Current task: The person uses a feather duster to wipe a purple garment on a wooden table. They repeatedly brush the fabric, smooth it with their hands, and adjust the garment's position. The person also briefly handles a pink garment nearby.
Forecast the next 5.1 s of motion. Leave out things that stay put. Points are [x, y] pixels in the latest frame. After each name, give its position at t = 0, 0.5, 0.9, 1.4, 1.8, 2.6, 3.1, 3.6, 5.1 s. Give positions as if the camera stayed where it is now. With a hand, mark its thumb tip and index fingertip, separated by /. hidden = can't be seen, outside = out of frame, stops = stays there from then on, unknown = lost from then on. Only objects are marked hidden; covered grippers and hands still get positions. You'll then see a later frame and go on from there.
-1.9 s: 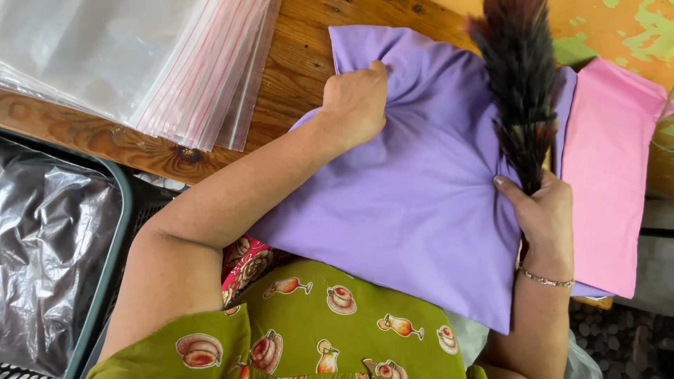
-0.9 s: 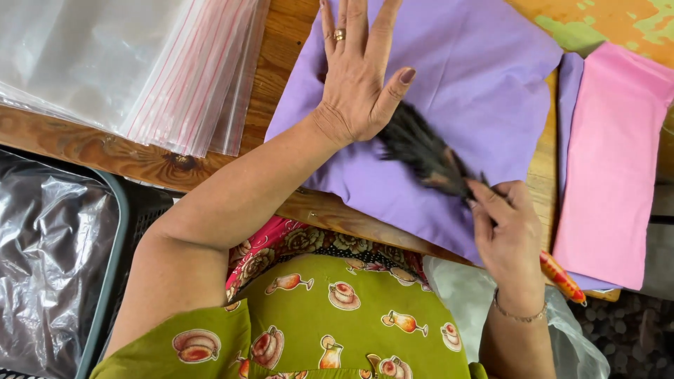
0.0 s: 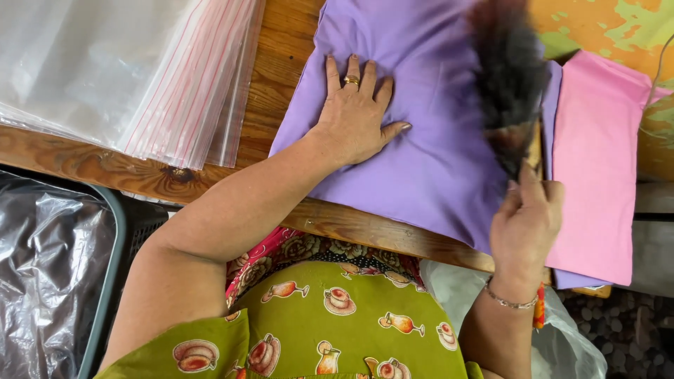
purple cushion-like garment: [413, 111] [404, 139] stops
feather duster with orange handle: [514, 153] [544, 170] [459, 163] [485, 154] [546, 170] [476, 152] [442, 130] [537, 169] [518, 177]
left hand: [409, 124]/[389, 77] [390, 138]/[378, 141] [422, 126]/[400, 84] [424, 127]/[411, 76] [419, 128]/[407, 78] [423, 128]/[408, 81] [414, 131]/[397, 86] [423, 123]/[403, 62] [434, 118]/[418, 45]
right hand: [517, 187]/[527, 161] [557, 198]/[568, 174] [479, 192]/[474, 157] [504, 184]/[505, 147] [559, 182]/[563, 156] [500, 174]/[494, 140] [454, 163]/[449, 126] [544, 189]/[553, 163] [524, 198]/[530, 174]

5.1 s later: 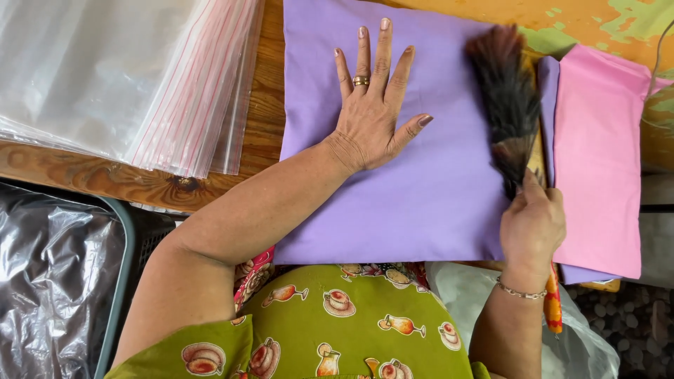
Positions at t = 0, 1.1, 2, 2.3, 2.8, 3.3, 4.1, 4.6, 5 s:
purple cushion-like garment: [402, 137] [402, 137] [398, 132] [399, 143] [394, 165] [397, 159] stops
feather duster with orange handle: [518, 174] [521, 166] [489, 134] [494, 153] [451, 165] [503, 110] [408, 148] [409, 176] [512, 139]
left hand: [430, 119]/[412, 48] [430, 119]/[408, 47] [429, 143]/[407, 84] [419, 159]/[412, 94] [450, 225]/[425, 203] [444, 227]/[461, 174] [445, 225]/[453, 178] [439, 227]/[455, 173] [444, 219]/[459, 168]
right hand: [525, 195]/[530, 170] [528, 183]/[533, 160] [494, 146]/[509, 120] [502, 167]/[506, 171] [497, 188]/[483, 166] [521, 126]/[510, 103] [433, 150]/[416, 135] [439, 184]/[422, 166] [523, 162]/[527, 143]

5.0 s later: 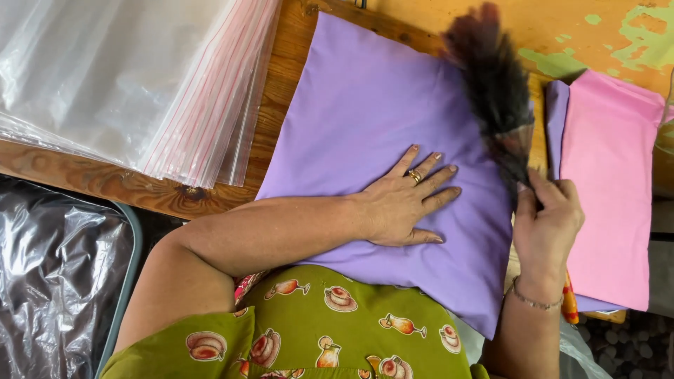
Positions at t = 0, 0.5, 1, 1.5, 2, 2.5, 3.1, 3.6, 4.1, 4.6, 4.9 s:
purple cushion-like garment: [398, 174] [398, 137] [398, 119] [396, 122] [400, 129] [423, 149] [421, 149] [421, 154] [423, 151] [399, 139] [395, 137]
feather duster with orange handle: [516, 163] [531, 173] [529, 185] [537, 193] [517, 177] [519, 174] [513, 168] [457, 136] [426, 146] [420, 177] [538, 171]
left hand: [442, 240]/[461, 190] [447, 183]/[463, 136] [429, 201]/[424, 117] [420, 209]/[402, 121] [414, 222]/[428, 164] [411, 187]/[408, 122] [405, 190]/[402, 125] [408, 190]/[412, 139] [407, 193]/[403, 155] [406, 189]/[360, 163] [394, 175]/[373, 116]
right hand: [527, 186]/[531, 168] [540, 198]/[545, 177] [534, 215]/[544, 188] [541, 212]/[550, 188] [531, 197]/[536, 171] [530, 195]/[535, 170] [531, 184]/[532, 160] [470, 136]/[455, 119] [441, 148]/[429, 135] [447, 195]/[436, 171] [548, 189]/[543, 166]

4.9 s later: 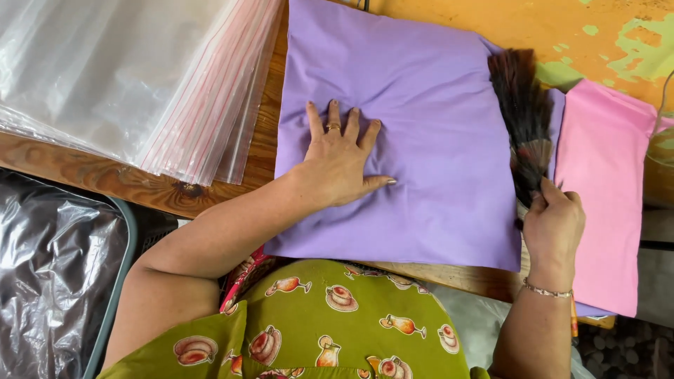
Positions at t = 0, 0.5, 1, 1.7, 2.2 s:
feather duster with orange handle: [535, 181] [512, 177] [438, 209] [549, 191] [551, 193]
left hand: [394, 180]/[375, 121] [403, 199]/[408, 139] [405, 177]/[392, 91] [405, 173]/[399, 123] [407, 193]/[405, 134]
right hand: [543, 199]/[539, 176] [520, 199]/[524, 175] [461, 233]/[457, 204] [488, 190]/[513, 182] [479, 167]/[499, 168]

